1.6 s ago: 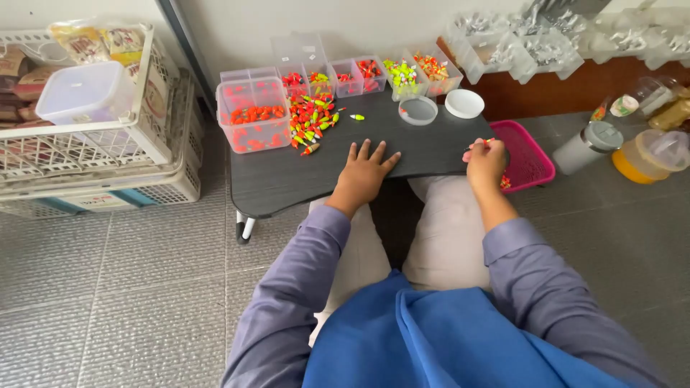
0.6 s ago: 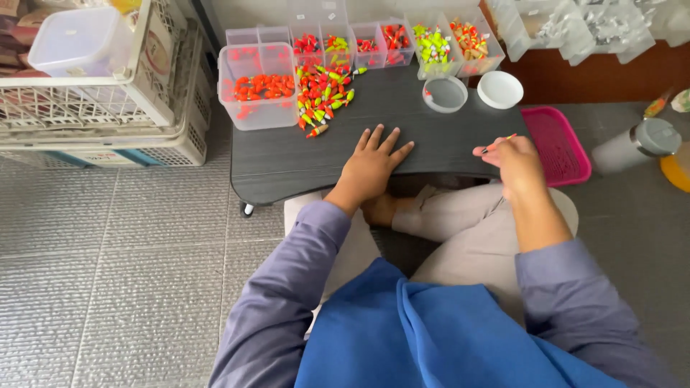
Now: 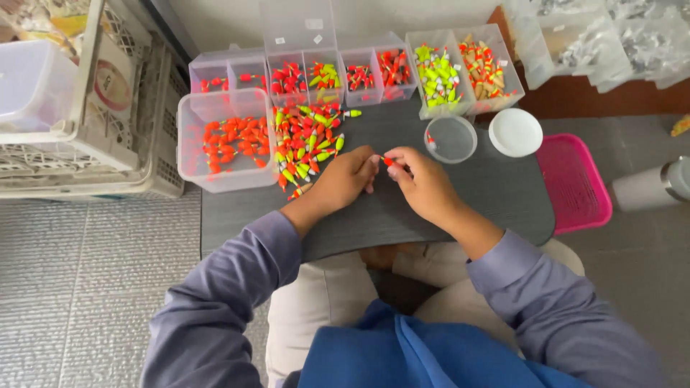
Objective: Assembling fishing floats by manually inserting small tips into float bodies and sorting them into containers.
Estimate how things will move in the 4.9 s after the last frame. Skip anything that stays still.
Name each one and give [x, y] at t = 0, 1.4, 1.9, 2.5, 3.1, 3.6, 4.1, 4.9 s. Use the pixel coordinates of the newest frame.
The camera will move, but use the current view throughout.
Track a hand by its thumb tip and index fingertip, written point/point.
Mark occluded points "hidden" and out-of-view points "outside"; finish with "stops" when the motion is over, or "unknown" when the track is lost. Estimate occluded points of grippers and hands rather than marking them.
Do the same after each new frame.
orange and brown fishing float: [389, 163] [363, 130] [359, 124] [360, 128] [360, 130] [360, 130] [360, 127] hidden
left hand: [377, 156]/[377, 173] [352, 128]/[359, 140] [346, 123]/[356, 136] [348, 127]/[357, 140] [346, 126]/[356, 140] [349, 128]/[357, 143] [346, 123]/[355, 141] [372, 161]/[372, 161]
right hand: [390, 169]/[389, 155] [372, 124]/[372, 132] [367, 119]/[370, 122] [368, 120]/[370, 131] [368, 121]/[372, 136] [367, 120]/[370, 134] [364, 128]/[368, 122] [371, 81]/[368, 66]

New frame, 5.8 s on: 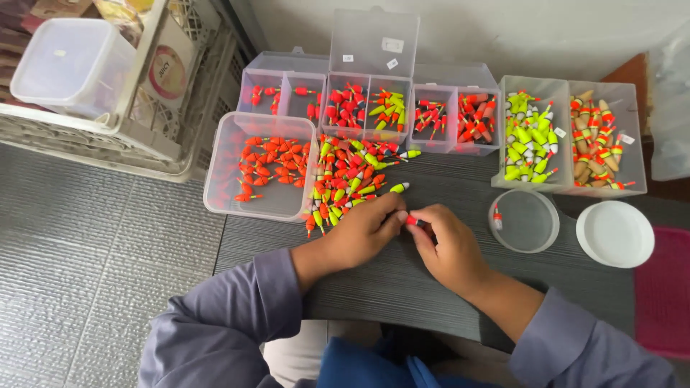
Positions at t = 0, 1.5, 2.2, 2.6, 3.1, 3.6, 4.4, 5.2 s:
left hand: [405, 216]/[407, 216] [408, 217]/[411, 227] [409, 217]/[409, 229] [411, 218]/[409, 231] [410, 219]/[408, 232] [407, 217]/[406, 234] [404, 213]/[406, 225] [410, 257]/[421, 233]
right hand: [412, 226]/[413, 212] [415, 223]/[421, 212] [414, 226]/[422, 213] [418, 220]/[417, 220] [419, 220]/[420, 225] [418, 223]/[419, 223] [414, 216]/[418, 203] [357, 168]/[358, 147]

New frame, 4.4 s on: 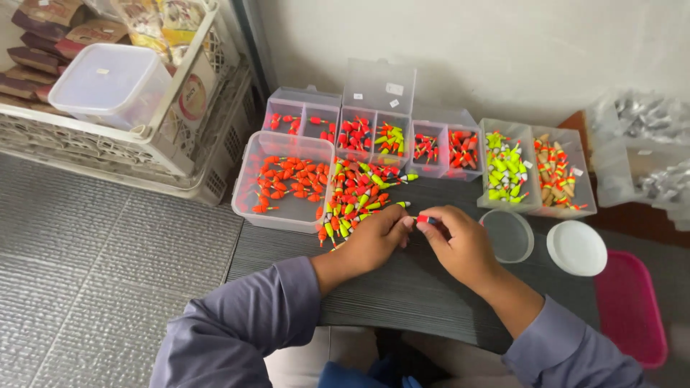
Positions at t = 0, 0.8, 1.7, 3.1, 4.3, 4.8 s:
left hand: [411, 221]/[412, 233] [413, 264]/[422, 243] [417, 229]/[419, 215] [418, 236]/[416, 235] [421, 237]/[421, 239] [421, 230]/[422, 238]
right hand: [421, 223]/[424, 212] [367, 183]/[368, 165] [420, 230]/[412, 218] [432, 225]/[424, 221] stops

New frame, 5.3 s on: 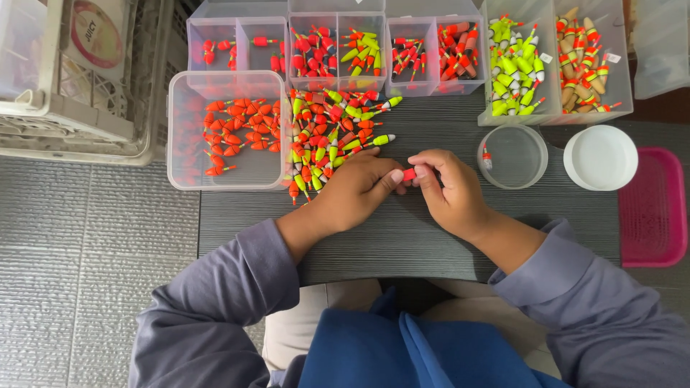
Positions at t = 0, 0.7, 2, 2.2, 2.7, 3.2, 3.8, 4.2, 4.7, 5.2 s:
red fishing float: [409, 174] [408, 175] [407, 174] [411, 161] [261, 55] stops
red fishing float with green band: hidden hidden hidden hidden hidden hidden [334, 111] [363, 139] [400, 175] [404, 169]
left hand: [405, 174]/[407, 187] [406, 179]/[409, 178] [402, 178]/[404, 177] [404, 187]/[399, 167] [396, 202]/[407, 171] [405, 203]/[409, 173] [404, 205]/[406, 177] [397, 168]/[395, 171] stops
right hand: [420, 167]/[411, 159] [421, 166]/[411, 157] [416, 167]/[408, 159] [419, 155]/[412, 147] [296, 31]/[276, 9] [350, 123]/[350, 105] [338, 123]/[340, 103] [403, 169]/[403, 160] [403, 179]/[403, 179] [403, 176]/[404, 165]

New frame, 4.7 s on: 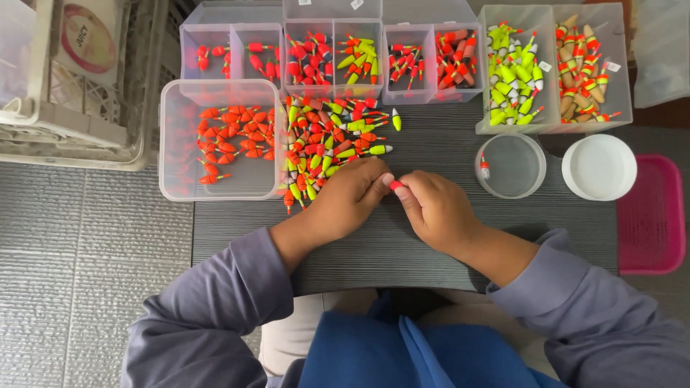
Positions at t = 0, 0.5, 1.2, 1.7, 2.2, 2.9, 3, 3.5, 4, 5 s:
right hand: [399, 190]/[399, 189] [399, 186]/[400, 175] [401, 183]/[404, 184] [402, 182]/[404, 183] [399, 184]/[402, 177] [401, 182]/[404, 177] [405, 179]/[405, 181] [402, 182]/[404, 178] [400, 183]/[402, 174] [405, 181]/[405, 184]

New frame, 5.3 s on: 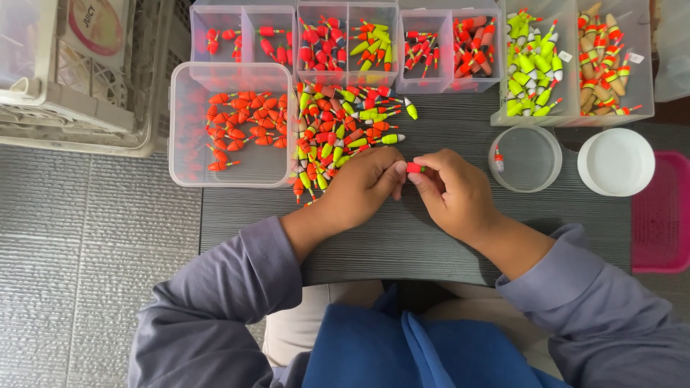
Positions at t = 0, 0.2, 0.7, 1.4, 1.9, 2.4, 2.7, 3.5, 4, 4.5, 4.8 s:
red fishing float with green band: [415, 167] [415, 167] [366, 90] hidden hidden hidden hidden hidden hidden hidden hidden
tan wooden striped fishing float: hidden hidden hidden hidden [364, 109] [410, 180] [416, 177] stops
left hand: [405, 163]/[406, 183] [406, 166]/[406, 183] [408, 178]/[407, 172] [411, 192]/[408, 177] [416, 193]/[409, 153] [404, 164]/[398, 186] [415, 175]/[405, 175] [414, 177]/[418, 171] [410, 181]/[414, 177] [410, 180]/[412, 177] [409, 174]/[415, 174]
right hand: [415, 171]/[416, 158] [414, 170]/[417, 162] [368, 91]/[374, 81] [312, 125]/[323, 110] [366, 127]/[379, 112] [422, 184]/[423, 180] [435, 172]/[425, 184] [436, 171]/[427, 187] [438, 172]/[429, 186] stops

